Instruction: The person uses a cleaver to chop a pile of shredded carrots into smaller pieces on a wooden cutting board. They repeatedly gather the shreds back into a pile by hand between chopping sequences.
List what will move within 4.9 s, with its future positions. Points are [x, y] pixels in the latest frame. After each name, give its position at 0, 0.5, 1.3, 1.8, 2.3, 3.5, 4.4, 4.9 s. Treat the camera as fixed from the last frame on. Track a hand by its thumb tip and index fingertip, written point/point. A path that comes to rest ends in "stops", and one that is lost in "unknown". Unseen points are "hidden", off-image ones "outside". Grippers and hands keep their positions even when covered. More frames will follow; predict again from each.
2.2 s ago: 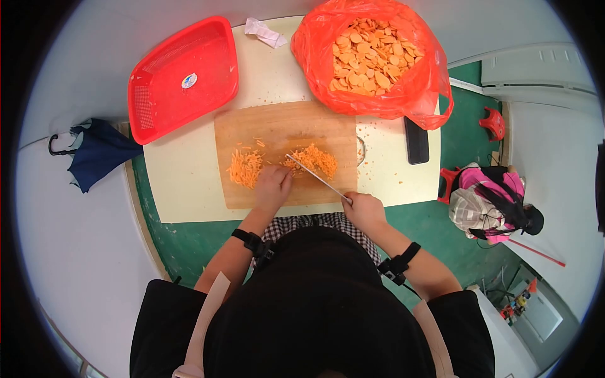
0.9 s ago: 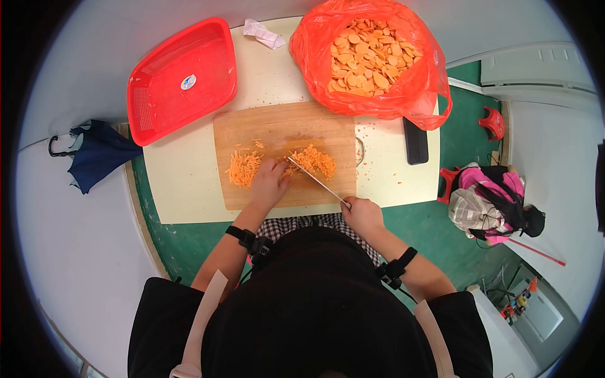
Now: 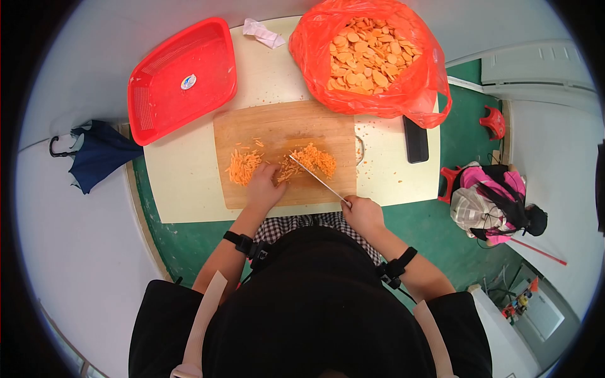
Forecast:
left hand: [284, 178]/[279, 169] [288, 181]/[287, 172] [298, 178]/[295, 165] [294, 178]/[295, 172] [291, 178]/[290, 175] stops

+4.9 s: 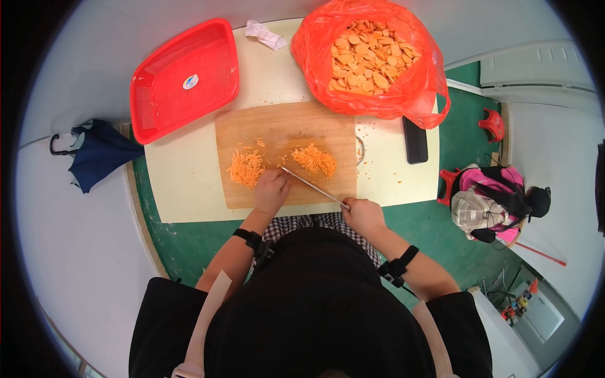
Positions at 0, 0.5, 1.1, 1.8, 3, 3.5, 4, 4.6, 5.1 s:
steel cleaver: [315, 187] [310, 188] [312, 183] [320, 185] [320, 184] [311, 190] [297, 179] [311, 189] [306, 184]
left hand: [290, 180]/[289, 176] [289, 180]/[288, 178] [290, 179]/[287, 175] [291, 182]/[289, 177] [290, 178]/[286, 175] [287, 180]/[283, 178] [287, 178]/[285, 176] [274, 177]/[273, 174] [287, 179]/[283, 176]
right hand: [345, 207]/[350, 210] [342, 208]/[346, 208] [342, 203]/[346, 205] [349, 208]/[353, 210] [349, 204]/[352, 205] [344, 208]/[348, 208] [330, 198]/[334, 200] [340, 208]/[345, 210] [335, 204]/[339, 207]

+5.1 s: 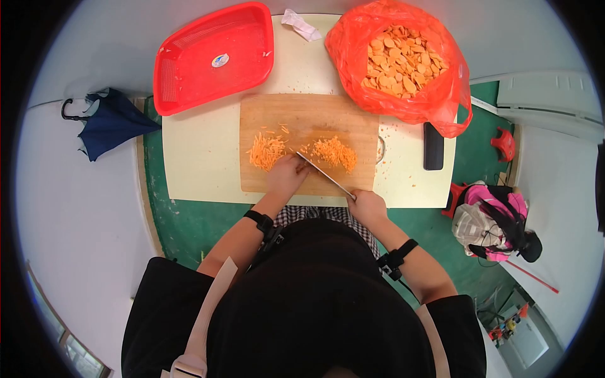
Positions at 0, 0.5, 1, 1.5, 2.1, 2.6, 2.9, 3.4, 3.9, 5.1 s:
steel cleaver: [325, 175] [332, 184] [327, 173] [348, 172] [331, 172] [337, 170] [335, 168] [334, 167] [343, 163] [352, 160]
left hand: [307, 168]/[303, 165] [289, 175]/[287, 173] [302, 165]/[299, 163] [303, 157]/[303, 148] [303, 161]/[301, 159] [266, 147]/[265, 148] [254, 155]/[253, 154] [219, 171]/[220, 172] [215, 235]/[221, 239] [240, 255]/[246, 258]
right hand: [351, 198]/[355, 202] [355, 204]/[360, 207] [353, 197]/[358, 200] [365, 201]/[368, 205] [350, 199]/[355, 202] [357, 197]/[361, 202] [352, 197]/[357, 201] [345, 196]/[352, 202] [360, 192]/[367, 193] [372, 184]/[380, 182]

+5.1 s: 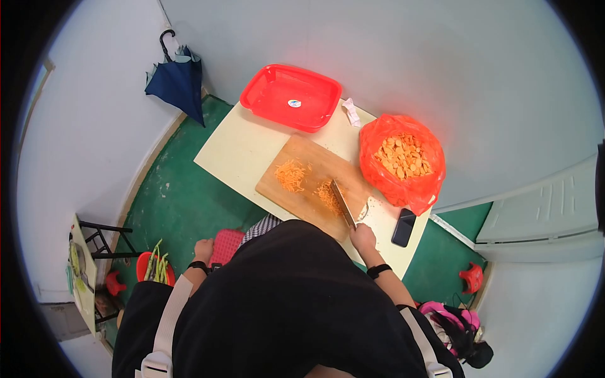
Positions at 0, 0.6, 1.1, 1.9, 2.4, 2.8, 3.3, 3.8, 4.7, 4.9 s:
steel cleaver: [343, 204] [343, 200] [338, 204] [332, 208] [327, 210] [334, 205] [339, 201] [342, 199] [346, 200] [348, 201]
left hand: [211, 239]/[213, 246] [212, 236]/[211, 240] [257, 169]/[256, 174] [273, 164]/[261, 158] unknown
right hand: [351, 226]/[355, 231] [352, 223]/[357, 227] [348, 224]/[352, 230] [342, 225]/[344, 231] [340, 225]/[343, 231] [342, 223]/[345, 228] [345, 219]/[347, 225] [348, 219]/[350, 224] [351, 220]/[352, 227] [353, 220]/[354, 228]

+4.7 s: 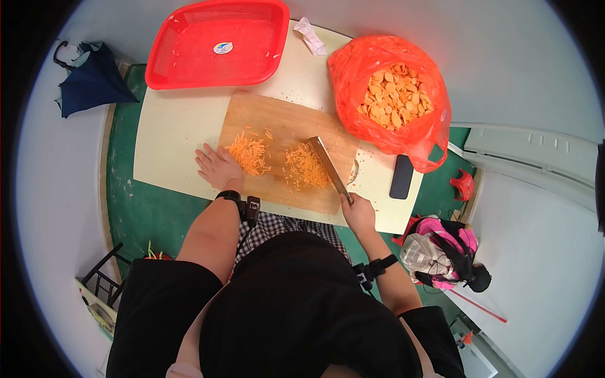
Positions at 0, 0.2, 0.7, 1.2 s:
steel cleaver: [330, 167] [333, 168] [343, 163] [330, 173]

